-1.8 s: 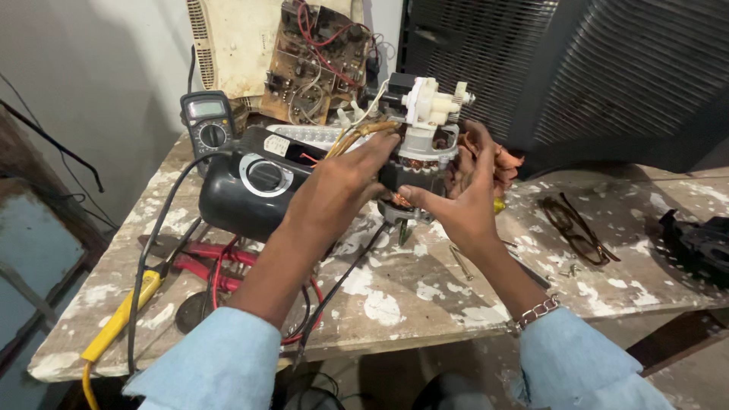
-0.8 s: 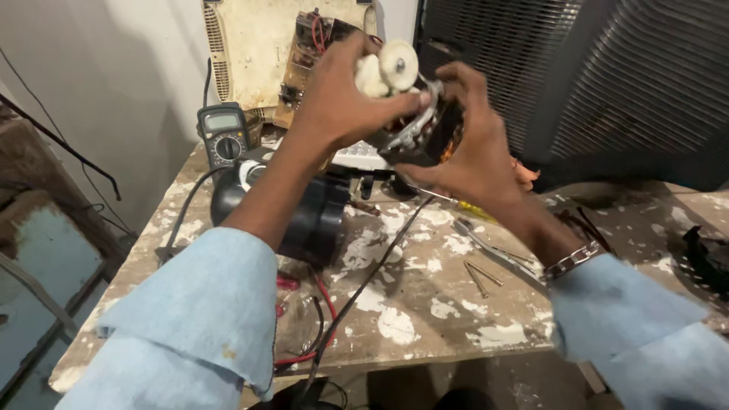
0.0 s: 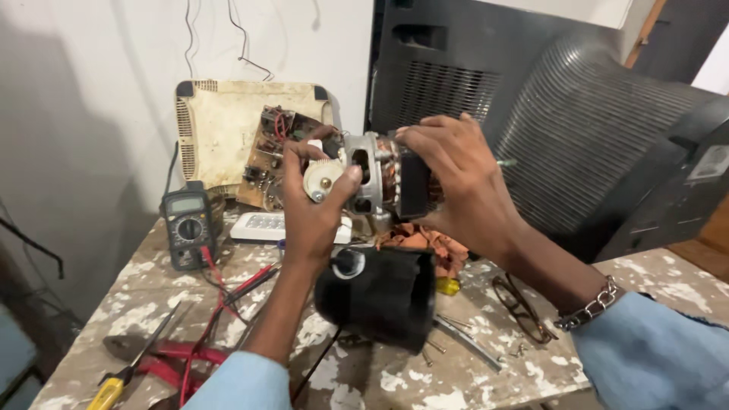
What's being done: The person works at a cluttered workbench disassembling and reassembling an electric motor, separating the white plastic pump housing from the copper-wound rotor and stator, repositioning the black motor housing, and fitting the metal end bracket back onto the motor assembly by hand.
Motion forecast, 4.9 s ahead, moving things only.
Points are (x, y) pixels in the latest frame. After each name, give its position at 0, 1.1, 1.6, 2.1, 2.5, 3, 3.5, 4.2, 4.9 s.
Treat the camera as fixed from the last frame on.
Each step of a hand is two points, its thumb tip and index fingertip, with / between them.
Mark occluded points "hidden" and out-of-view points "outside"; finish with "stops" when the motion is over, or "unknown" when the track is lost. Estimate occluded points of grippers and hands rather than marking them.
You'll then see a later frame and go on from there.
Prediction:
copper-wound electric motor assembly: (393, 178) (375, 190) (379, 187) (381, 186) (379, 201) (371, 198) (361, 194) (359, 218) (362, 217)
black motor housing with dial: (378, 294) (344, 285) (332, 283) (368, 278) (387, 282) (383, 281) (378, 281) (374, 305) (382, 310)
left hand: (355, 171)/(326, 157) (332, 167)/(327, 155) (339, 165)/(333, 147) (344, 167)/(336, 151) (346, 189)/(336, 173) (342, 187)/(331, 176) (335, 179)/(328, 174) (335, 204)/(324, 200) (337, 192)/(329, 191)
right hand: (397, 215)/(404, 135) (406, 207)/(383, 160) (381, 224)/(388, 152) (374, 228)/(388, 153) (391, 224)/(379, 144) (391, 204)/(361, 159) (379, 230)/(337, 158) (376, 257)/(344, 158) (383, 257)/(342, 155)

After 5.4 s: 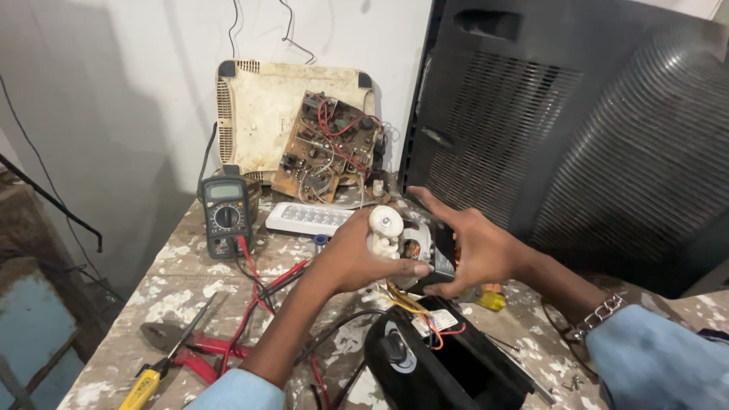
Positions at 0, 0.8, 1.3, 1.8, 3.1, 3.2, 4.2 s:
copper-wound electric motor assembly: (424, 248) (421, 252) (415, 248) (425, 224) (333, 218) (334, 223) (460, 319)
black motor housing with dial: (442, 359) (442, 359) (442, 359) (442, 359) (465, 233) (447, 235) (482, 262)
left hand: (423, 275)/(413, 227) (418, 284)/(401, 219) (396, 284)/(377, 183) (409, 296)/(391, 168) (376, 239)/(334, 210) (375, 245)/(330, 212) (497, 358)/(424, 290)
right hand: (432, 290)/(414, 184) (435, 290)/(418, 190) (427, 292)/(401, 182) (412, 257)/(355, 224) (481, 240)/(477, 182) (468, 239)/(466, 187) (467, 383)/(496, 295)

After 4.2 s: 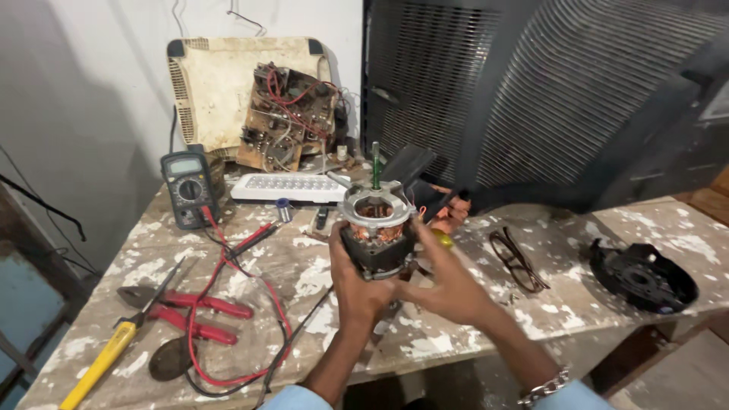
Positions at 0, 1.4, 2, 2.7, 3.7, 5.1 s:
copper-wound electric motor assembly: (377, 237) (378, 260) (375, 264) (373, 265) (378, 264) (374, 250)
left hand: (409, 265)/(346, 217) (381, 286)/(363, 242) (374, 289)/(364, 244) (379, 298)/(353, 245) (356, 297)/(349, 251) (351, 278)/(348, 240)
right hand: (390, 290)/(416, 219) (359, 305)/(394, 262) (356, 307)/(379, 270) (359, 313)/(407, 244) (404, 295)/(410, 266) (408, 275)/(397, 248)

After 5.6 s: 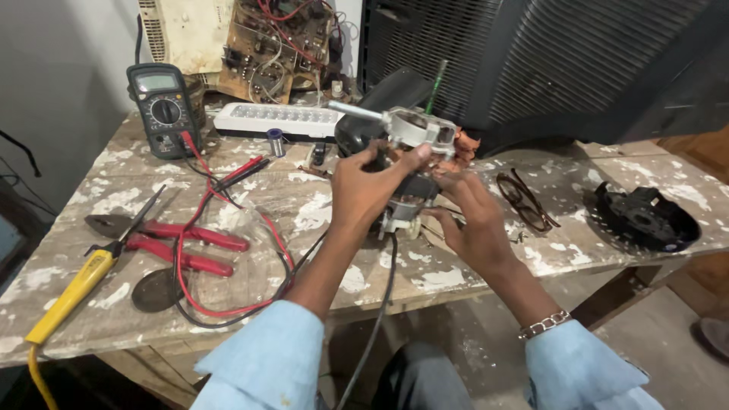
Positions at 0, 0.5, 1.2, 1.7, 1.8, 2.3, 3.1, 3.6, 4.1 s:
copper-wound electric motor assembly: (412, 171) (417, 172) (413, 186) (411, 176) (411, 171) (406, 169) (399, 162) stops
left hand: (420, 155)/(401, 160) (457, 173)/(436, 153) (446, 189)/(436, 161) (396, 225)/(384, 139) (387, 220)/(384, 154) (395, 217)/(398, 167) (387, 207)/(365, 159) (380, 205)/(370, 192) (381, 206)/(373, 192)
right hand: (432, 209)/(438, 177) (436, 213)/(446, 186) (420, 241)/(435, 179) (420, 211)/(427, 158) (426, 211)/(427, 164) (427, 203)/(430, 154) (389, 213)/(410, 158) (390, 214)/(409, 156) (390, 202)/(415, 152)

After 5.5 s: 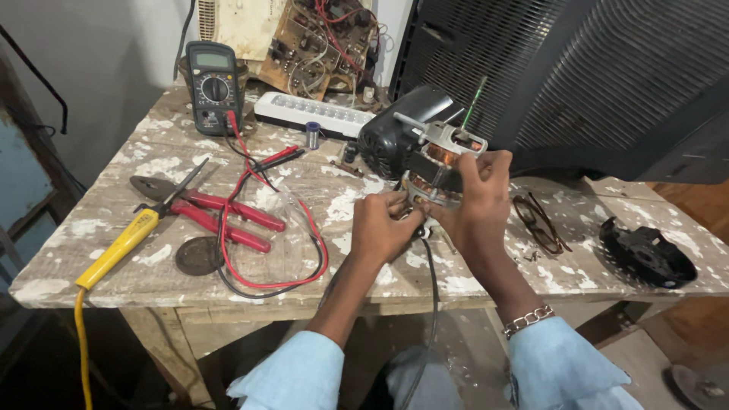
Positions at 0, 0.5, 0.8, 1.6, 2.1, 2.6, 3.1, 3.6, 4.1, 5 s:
copper-wound electric motor assembly: (440, 169) (444, 174) (442, 175) (443, 175) (440, 180) (439, 181) (444, 181) (429, 180) (444, 183) (441, 182)
left hand: (425, 207)/(413, 198) (422, 205)/(426, 155) (410, 205)/(432, 160) (431, 216)/(439, 163) (418, 210)/(441, 171) (422, 212)/(429, 171) (424, 213)/(432, 171) (410, 211)/(413, 172) (420, 206)/(426, 169) (407, 210)/(419, 177)
right hand: (426, 206)/(457, 164) (427, 209)/(450, 169) (420, 207)/(451, 176) (432, 213)/(449, 170) (441, 215)/(449, 183) (433, 216)/(439, 177) (434, 214)/(475, 175) (451, 210)/(466, 172) (465, 215)/(478, 189) (458, 213)/(467, 179)

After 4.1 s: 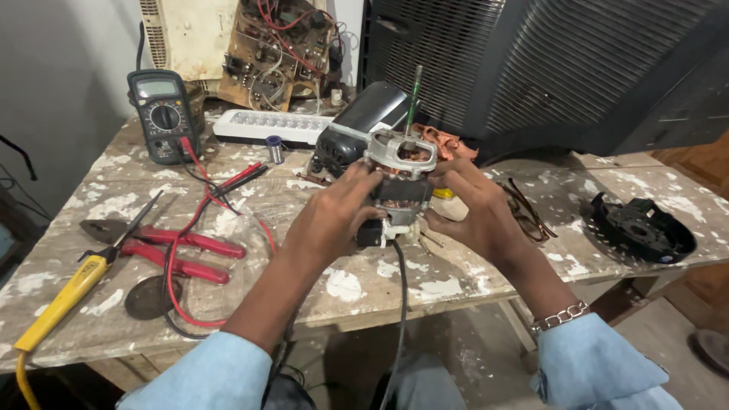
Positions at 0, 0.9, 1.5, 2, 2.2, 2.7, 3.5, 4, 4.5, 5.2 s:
copper-wound electric motor assembly: (400, 182) (396, 182) (411, 187) (410, 195) (409, 194) (409, 195) (402, 199) (405, 195) (406, 200) (406, 207)
left hand: (379, 210)/(378, 170) (365, 217)/(371, 180) (374, 221)/(388, 180) (388, 191)/(373, 177) (378, 170)/(395, 184) (378, 159)/(395, 180) (366, 165)/(380, 179) (377, 158)/(370, 184) (371, 155)/(353, 165) (369, 185)/(390, 196)
right hand: (427, 214)/(435, 185) (419, 213)/(421, 176) (431, 228)/(439, 190) (434, 233)/(443, 204) (435, 234)/(446, 206) (437, 234)/(441, 205) (426, 175)/(403, 174) (430, 161)/(417, 168) (426, 161)/(405, 169) (432, 181)/(417, 179)

